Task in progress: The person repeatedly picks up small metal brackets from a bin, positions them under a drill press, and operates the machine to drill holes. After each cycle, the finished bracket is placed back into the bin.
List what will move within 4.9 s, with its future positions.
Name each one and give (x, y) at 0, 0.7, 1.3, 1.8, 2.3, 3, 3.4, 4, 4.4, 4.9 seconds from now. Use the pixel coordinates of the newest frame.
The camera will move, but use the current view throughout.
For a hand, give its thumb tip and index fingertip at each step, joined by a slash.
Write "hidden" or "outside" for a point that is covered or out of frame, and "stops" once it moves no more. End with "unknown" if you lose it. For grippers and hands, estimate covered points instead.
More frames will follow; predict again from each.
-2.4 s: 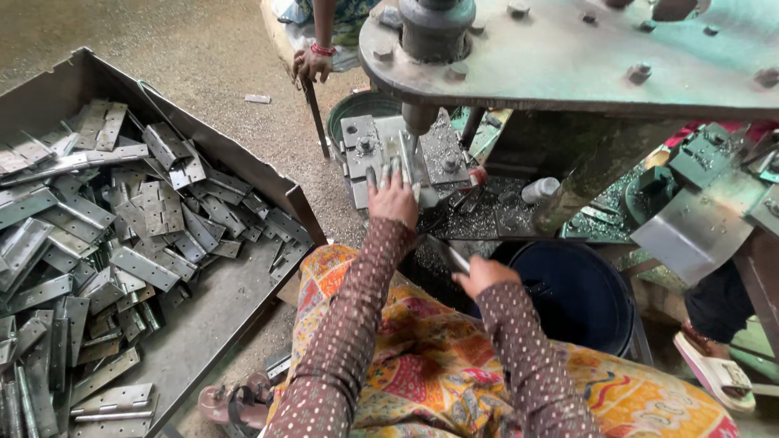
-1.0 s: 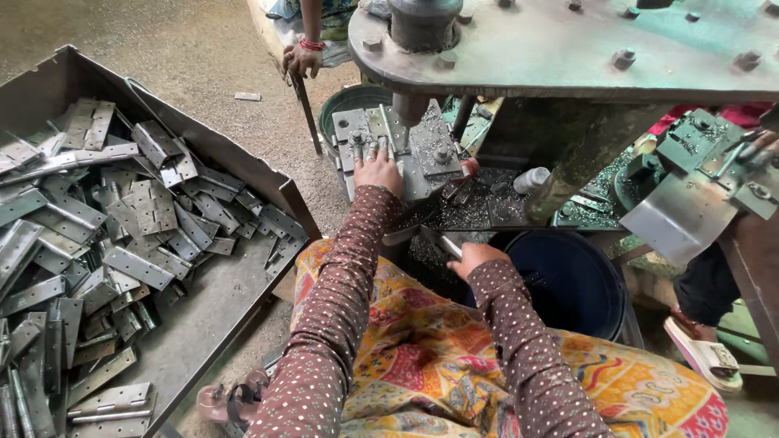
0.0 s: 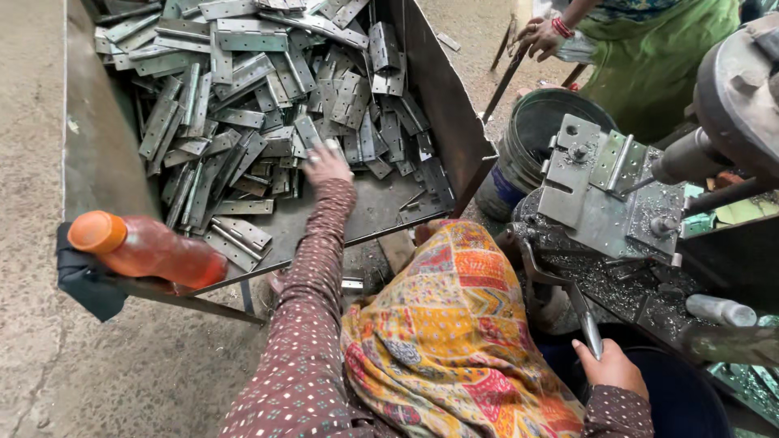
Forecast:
drill press lever handle: (588, 326) (589, 330) (582, 328) (590, 311) (584, 315) (577, 314) (562, 322) (569, 313) (565, 320) (578, 311)
steel hinge bracket: (307, 131) (331, 134) (498, 165) (591, 220) (614, 204) (606, 188) (604, 192) (607, 174) (617, 171) (617, 172)
left hand: (335, 162)/(321, 135) (342, 155)/(335, 146) (481, 186)/(481, 169) (572, 256)/(570, 225) (589, 246)/(587, 223) (584, 220)/(582, 209) (583, 226)/(586, 209) (579, 214)/(576, 203) (586, 208)/(585, 198) (578, 210)/(576, 204)
right hand: (576, 343)/(594, 358) (577, 340)/(595, 354) (574, 341)/(592, 350) (580, 333)/(598, 341) (573, 333)/(588, 342) (569, 333)/(586, 341) (558, 340)/(574, 345) (564, 334)/(580, 340) (561, 336)/(576, 339) (570, 334)/(585, 341)

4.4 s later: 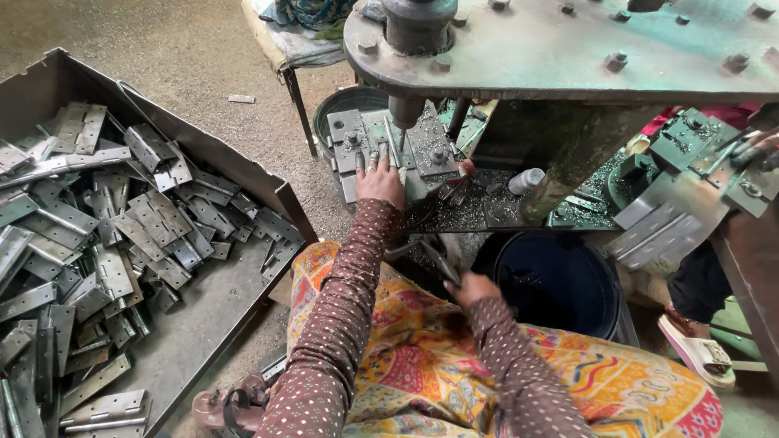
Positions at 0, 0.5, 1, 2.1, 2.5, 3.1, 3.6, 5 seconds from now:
drill press lever handle: (444, 268) (447, 254) (444, 272) (450, 256) (452, 254) (443, 250) (446, 258) (446, 269)
steel hinge bracket: (391, 141) (390, 142) (387, 132) (369, 155) (374, 181) (397, 173) (395, 178) (396, 164)
left hand: (394, 179)/(390, 172) (388, 184)/(386, 180) (390, 165)/(385, 163) (379, 162)/(371, 159) (371, 196)/(352, 178) (411, 202)/(392, 185) (407, 203)/(391, 181) (409, 192)/(395, 181)
right hand: (448, 282)/(461, 276) (452, 276)/(467, 272) (446, 288)/(459, 284) (465, 236)/(479, 237) (460, 242)/(475, 242) (446, 262)/(464, 258) (452, 279)/(463, 270) (451, 287)/(465, 281)

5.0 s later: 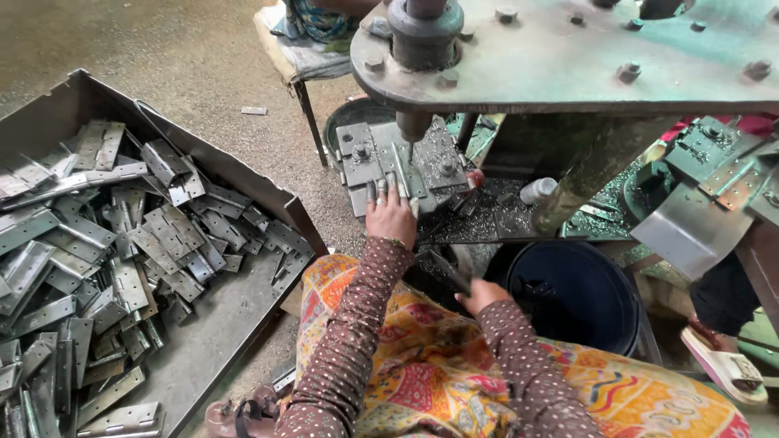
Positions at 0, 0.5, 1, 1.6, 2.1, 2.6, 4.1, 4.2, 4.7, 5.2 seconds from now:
drill press lever handle: (452, 274) (451, 273) (454, 266) (467, 269) (472, 272) (469, 272) (451, 276) (452, 284) (451, 259) (448, 275)
steel hinge bracket: (399, 168) (397, 153) (392, 135) (387, 138) (387, 138) (387, 138) (387, 138) (387, 138) (387, 138) hidden
steel hinge bracket: (172, 232) (172, 232) (172, 232) (172, 232) (152, 233) (163, 241) (401, 186) (399, 185) (395, 170) (393, 171)
left hand: (413, 197)/(399, 186) (401, 195)/(395, 185) (396, 175)/(392, 169) (303, 221)/(292, 210) (207, 233)/(153, 226) (210, 264)/(197, 262) (405, 213)/(398, 205) (405, 215)/(397, 203) (404, 201)/(395, 194) (398, 201)/(393, 190)
right hand: (456, 292)/(471, 286) (455, 298)/(467, 288) (455, 285)/(473, 281) (468, 287)/(490, 286) (472, 289)/(493, 291) (465, 288)/(485, 289) (458, 293)/(471, 291) (456, 296)/(469, 286) (453, 283)/(473, 280) (453, 294)/(469, 288)

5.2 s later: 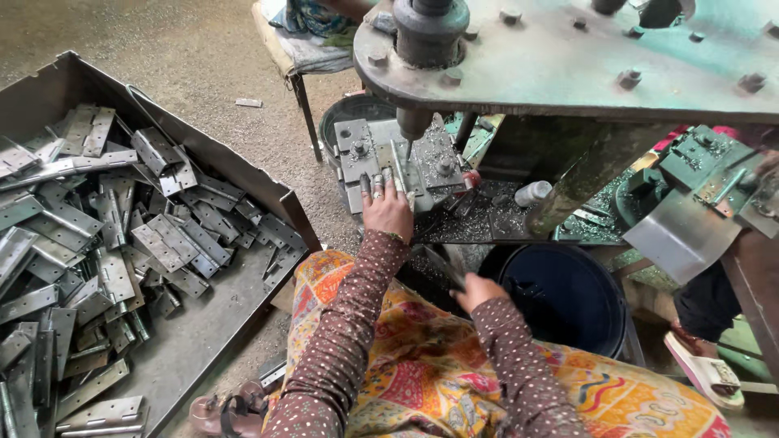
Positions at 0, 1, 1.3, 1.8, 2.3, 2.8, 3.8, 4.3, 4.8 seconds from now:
drill press lever handle: (448, 271) (453, 261) (447, 281) (456, 259) (452, 256) (451, 261) (451, 268) (448, 278) (453, 277)
steel hinge bracket: (397, 165) (390, 142) (391, 137) (414, 217) (371, 163) (377, 184) (405, 179) (396, 164) (398, 146)
left hand: (401, 196)/(396, 185) (396, 176)/(391, 170) (393, 178)/(388, 174) (410, 232)/(413, 216) (371, 181)/(363, 167) (382, 202)/(364, 190) (402, 205)/(397, 196) (400, 198)/(394, 189) (406, 177)/(400, 165)
right hand: (452, 291)/(468, 285) (457, 281)/(472, 277) (448, 299)/(461, 289) (462, 252)/(479, 254) (466, 254)/(476, 253) (463, 256)/(472, 257) (461, 289)/(470, 284) (449, 297)/(465, 295) (451, 291)/(469, 292)

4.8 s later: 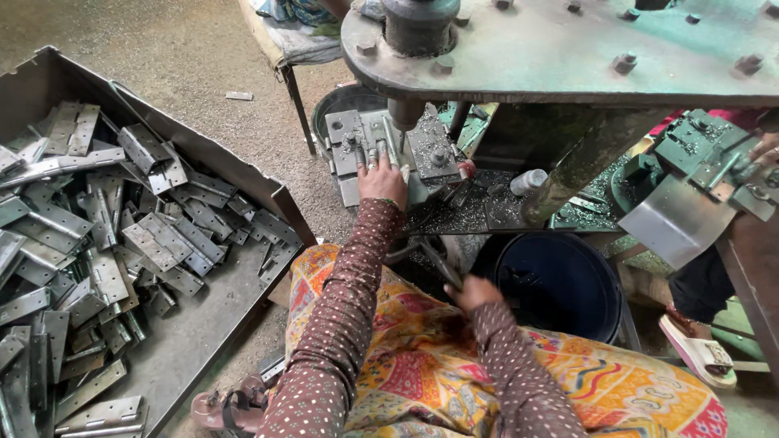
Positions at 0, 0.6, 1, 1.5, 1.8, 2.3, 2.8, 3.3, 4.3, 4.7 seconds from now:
steel hinge bracket: (389, 142) (382, 135) (385, 134) (374, 137) stops
steel hinge bracket: (157, 243) (157, 243) (157, 243) (157, 243) (139, 239) (178, 264) (256, 217) (392, 191) (383, 167) (381, 169)
left hand: (397, 173)/(391, 162) (389, 174)/(384, 170) (394, 187)/(389, 184) (197, 243)/(153, 242) (184, 255)/(146, 241) (203, 276)/(188, 279) (262, 236)/(258, 221) (400, 218)/(394, 201) (390, 202)/(385, 194) (389, 202)/(387, 190)
right hand: (444, 287)/(462, 287) (447, 278)/(463, 276) (452, 291)/(469, 284) (459, 289)/(478, 289) (460, 289)/(477, 290) (453, 292)/(471, 292) (447, 292)/(467, 288) (446, 284)/(464, 275) (449, 282)/(461, 277) (440, 296)/(452, 288)

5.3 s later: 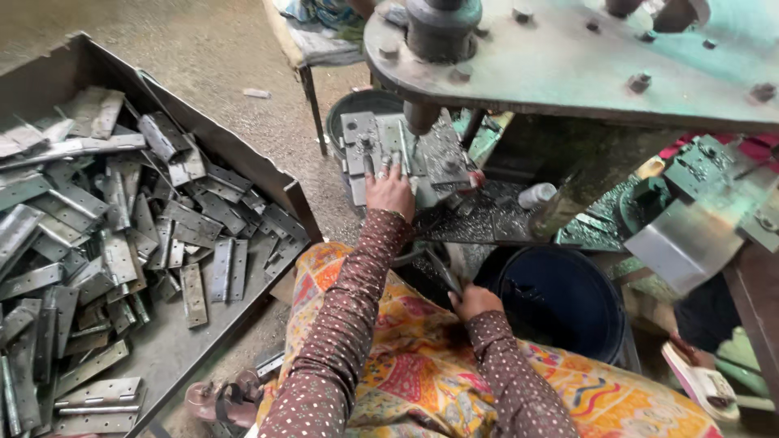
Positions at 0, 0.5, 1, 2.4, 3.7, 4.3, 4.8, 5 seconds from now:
drill press lever handle: (448, 277) (451, 282) (455, 253) (458, 261) (447, 278) (447, 277) stops
steel hinge bracket: (400, 146) (402, 137) (405, 158) (402, 191) (407, 175) (401, 161) (401, 154) (399, 148)
left hand: (403, 192)/(400, 187) (399, 174)/(400, 173) (412, 202)/(407, 200) (406, 215)/(401, 194) (408, 201)/(402, 187) (404, 197)/(400, 189) (406, 191)/(403, 183) (402, 191)/(399, 179)
right hand: (448, 296)/(463, 294) (451, 295)/(466, 291) (463, 242)/(478, 245) (465, 246)/(481, 249) (449, 295)/(462, 293) (447, 298)/(459, 290) (450, 285)/(468, 282) (448, 295)/(464, 292)

